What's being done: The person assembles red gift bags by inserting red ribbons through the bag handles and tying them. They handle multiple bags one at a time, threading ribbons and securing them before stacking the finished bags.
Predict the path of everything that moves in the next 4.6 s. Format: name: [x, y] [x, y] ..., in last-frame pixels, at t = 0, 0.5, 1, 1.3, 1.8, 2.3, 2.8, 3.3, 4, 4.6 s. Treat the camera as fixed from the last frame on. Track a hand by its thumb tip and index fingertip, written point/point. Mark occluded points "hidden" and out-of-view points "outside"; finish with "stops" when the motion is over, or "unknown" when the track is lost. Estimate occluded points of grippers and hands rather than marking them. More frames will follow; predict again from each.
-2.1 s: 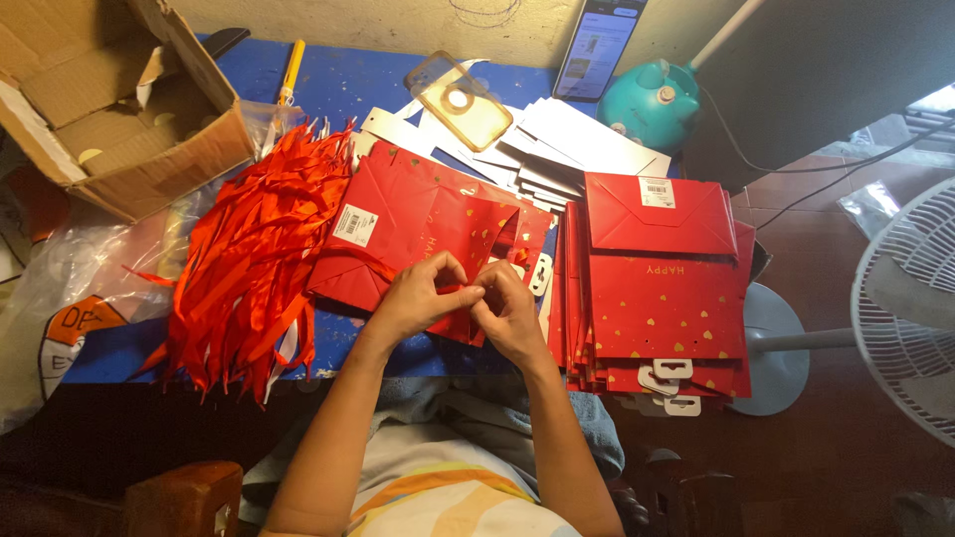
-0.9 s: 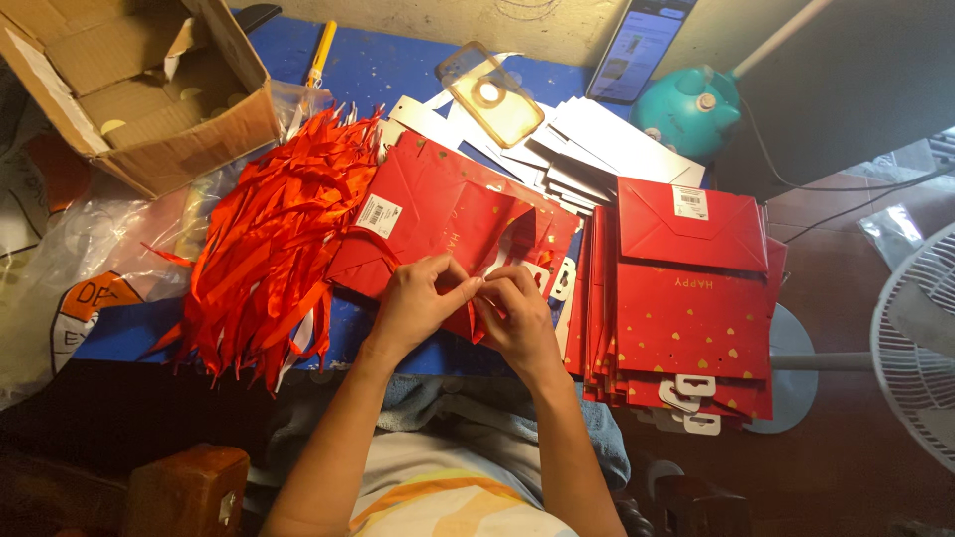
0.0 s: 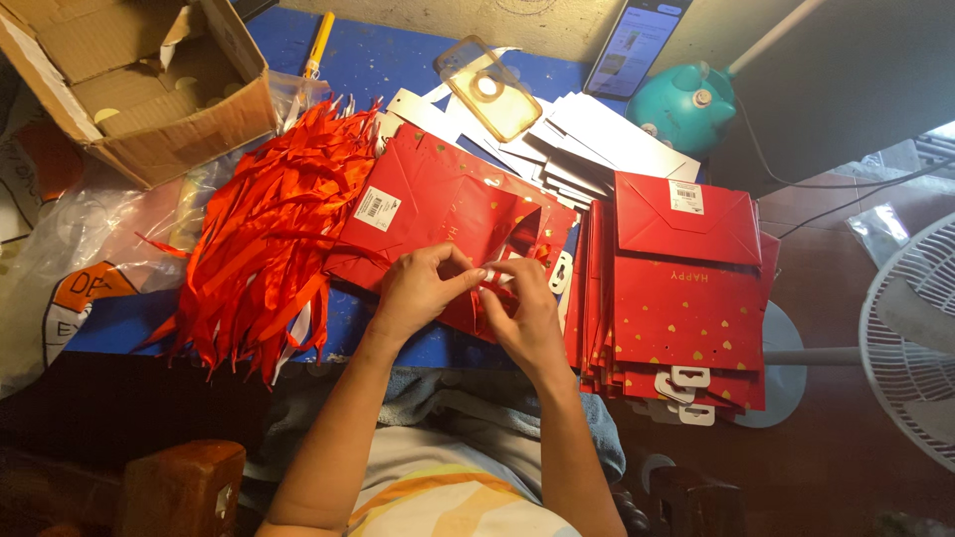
red ribbon handle: [380, 258] [493, 281] [484, 285] [496, 277] [492, 278] [489, 283] [490, 279] [495, 278] [500, 275] [493, 283]
right hand: [485, 291]/[493, 271] [506, 280]/[509, 280] [481, 286]/[489, 279] [492, 282]/[496, 267] [498, 276]/[500, 275] [481, 283]/[489, 279] [486, 286]/[490, 274] [505, 271]/[505, 271] [502, 277]/[502, 274] [495, 284]/[499, 280]

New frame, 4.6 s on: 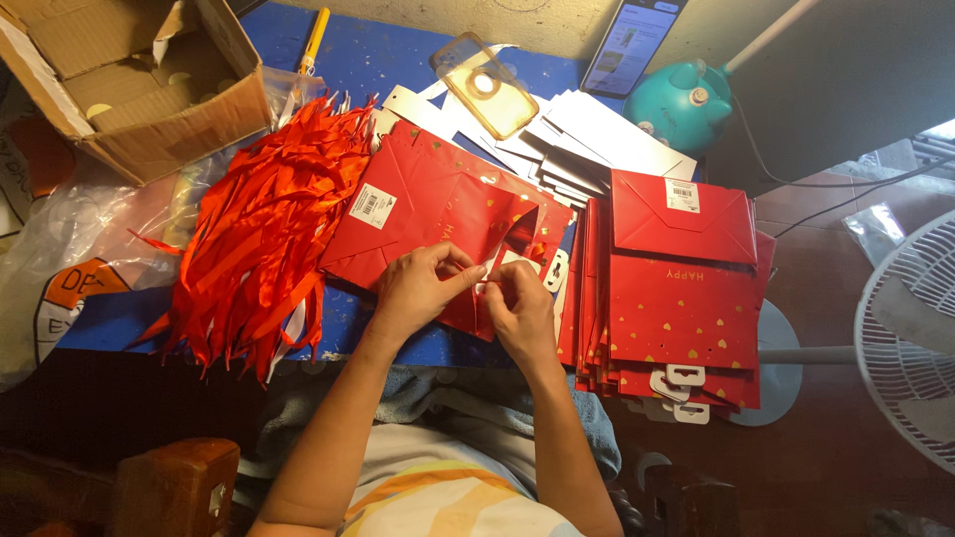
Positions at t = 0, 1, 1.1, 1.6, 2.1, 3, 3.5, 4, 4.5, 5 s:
left hand: [483, 271]/[466, 270] [482, 271]/[467, 269] [483, 272]/[467, 270] [485, 273]/[465, 274] [471, 288]/[470, 277] [480, 282]/[474, 273] stops

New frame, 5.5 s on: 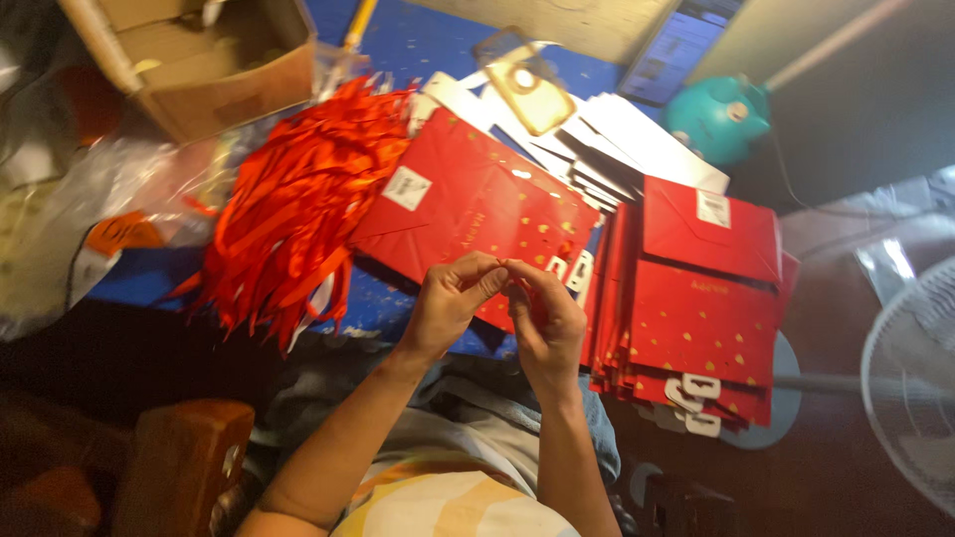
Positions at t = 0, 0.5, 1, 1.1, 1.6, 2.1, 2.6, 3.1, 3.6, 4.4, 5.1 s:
red gift bag with gold hearts: [461, 221] [461, 221] [464, 223] [470, 223] [497, 234] stops
red ribbon handle: [506, 270] [283, 197] hidden hidden hidden hidden hidden hidden hidden hidden hidden
clear tape strip: hidden hidden hidden hidden [461, 210] [453, 209] [455, 212] [455, 214] [461, 217] [470, 228] [482, 238]
left hand: [506, 273]/[517, 275] [124, 236]/[137, 217] [429, 270]/[387, 207] [441, 272]/[400, 208] [431, 234]/[438, 214] [420, 224]/[434, 201] [425, 227]/[439, 203] [426, 231]/[439, 208] [430, 232]/[443, 212] [444, 248]/[453, 221] [455, 271]/[448, 225]
right hand: [514, 293]/[513, 268] [471, 187]/[461, 159] [483, 214]/[476, 200] [490, 220]/[482, 209] [482, 211]/[474, 202] [471, 213]/[463, 205] [473, 214]/[468, 211] [465, 216]/[468, 211] [470, 212]/[469, 216] [483, 216]/[487, 219] [477, 219]/[501, 215]

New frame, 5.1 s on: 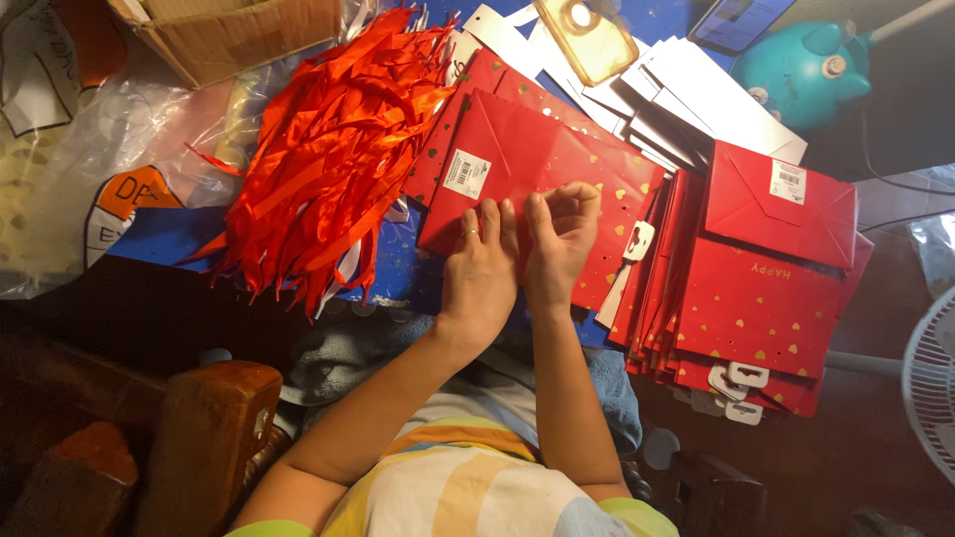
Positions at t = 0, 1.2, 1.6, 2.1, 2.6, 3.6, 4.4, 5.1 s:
red gift bag with gold hearts: [537, 197] [515, 181] [496, 178] [489, 159] [484, 157] [541, 193] [523, 218] [614, 236]
clear tape strip: [537, 216] [590, 95] outside outside hidden hidden hidden hidden
left hand: [501, 249]/[498, 197] [498, 192]/[494, 163] [480, 193]/[478, 169] [473, 179]/[474, 156] [470, 174]/[469, 152] [566, 267]/[563, 232] [564, 259]/[560, 248] [606, 189]/[647, 177]
right hand: [533, 194]/[562, 190] [606, 102]/[600, 102] outside outside outside [614, 226]/[615, 206] [624, 299]/[612, 281] [515, 176]/[497, 171]

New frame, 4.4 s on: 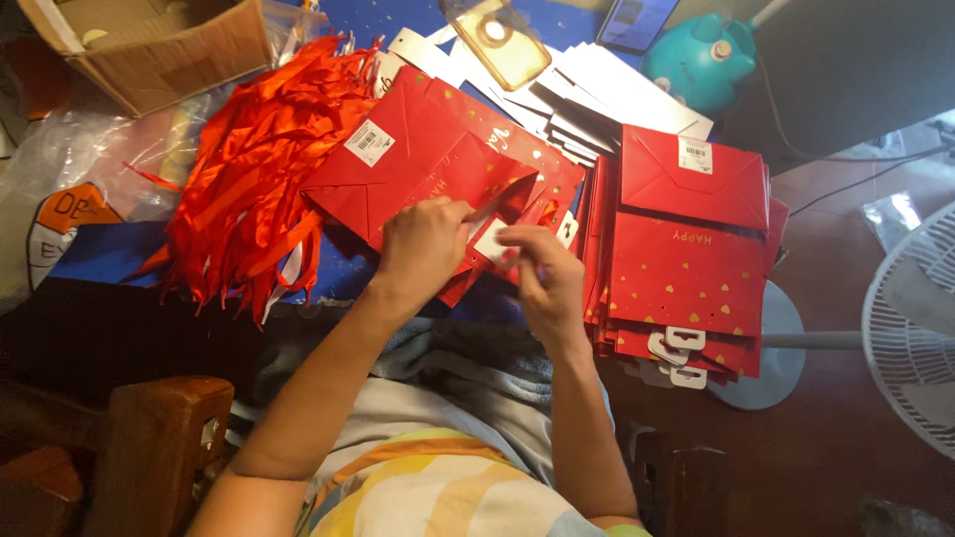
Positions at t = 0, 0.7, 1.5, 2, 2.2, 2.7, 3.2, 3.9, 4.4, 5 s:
red gift bag with gold hearts: [425, 191] [483, 170] [429, 113] [434, 164] [434, 163] [442, 182] [453, 200] [463, 202] [447, 198] [460, 197]
white cardboard insert: hidden hidden [520, 280] [623, 127] [637, 96] stops
left hand: [468, 225]/[466, 218] [388, 92]/[415, 76] [306, 14]/outside [506, 272]/[512, 214] [526, 277]/[534, 233] [354, 154]/[324, 102] [365, 159]/[305, 75] [412, 151]/[405, 126] [453, 216]/[435, 162] [480, 302]/[483, 210]
right hand: [518, 250]/[504, 234] [406, 149]/[395, 150] [575, 256]/[584, 249] [629, 188]/[629, 185] [644, 127]/[636, 123] [547, 127]/[540, 112] [525, 138]/[527, 98] [549, 127]/[577, 79] [466, 215]/[487, 168] [511, 229]/[537, 187]

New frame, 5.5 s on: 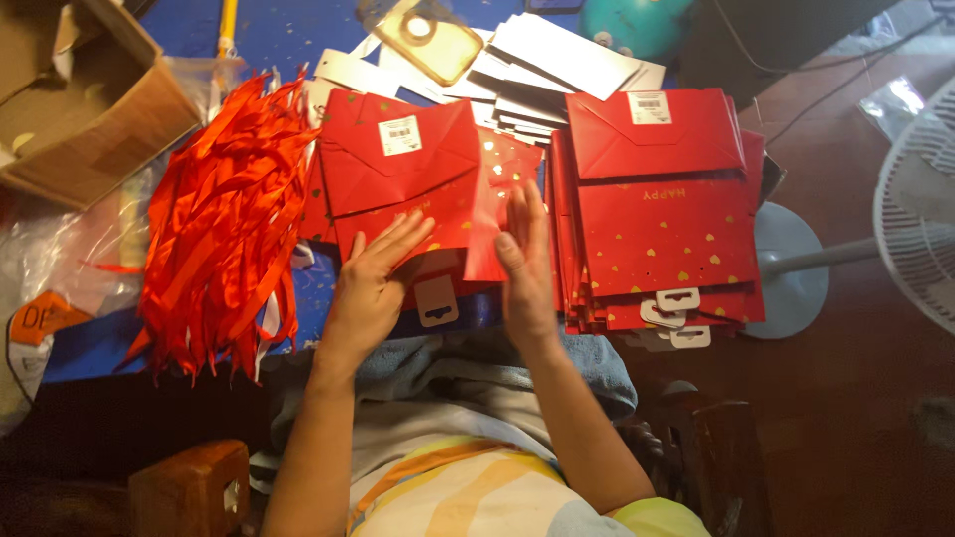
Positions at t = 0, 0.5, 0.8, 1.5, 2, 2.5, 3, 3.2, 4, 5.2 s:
red gift bag with gold hearts: [410, 194] [491, 166] [659, 173] [670, 209] stops
red gift bag with gold hearts: [510, 157] [510, 157] [510, 157] [510, 157] [447, 188] [363, 215] [333, 208] [327, 204] [344, 199] [315, 210]
left hand: [397, 279]/[429, 223] [518, 314]/[534, 249] [657, 325]/[692, 264] [686, 278]/[692, 211] [533, 212]/[505, 195] [449, 214]/[436, 218] [439, 218]/[433, 229] [430, 211]/[430, 223] [442, 204]/[440, 210] [374, 209]/[374, 213]
right hand: [504, 235]/[525, 186] [531, 272]/[530, 259] [712, 276]/[803, 268] [736, 236]/[788, 216] [585, 229]/[592, 198] [482, 247]/[484, 216] [458, 219]/[469, 186] [456, 219]/[473, 181] [460, 217]/[463, 198] [402, 223]/[396, 199]

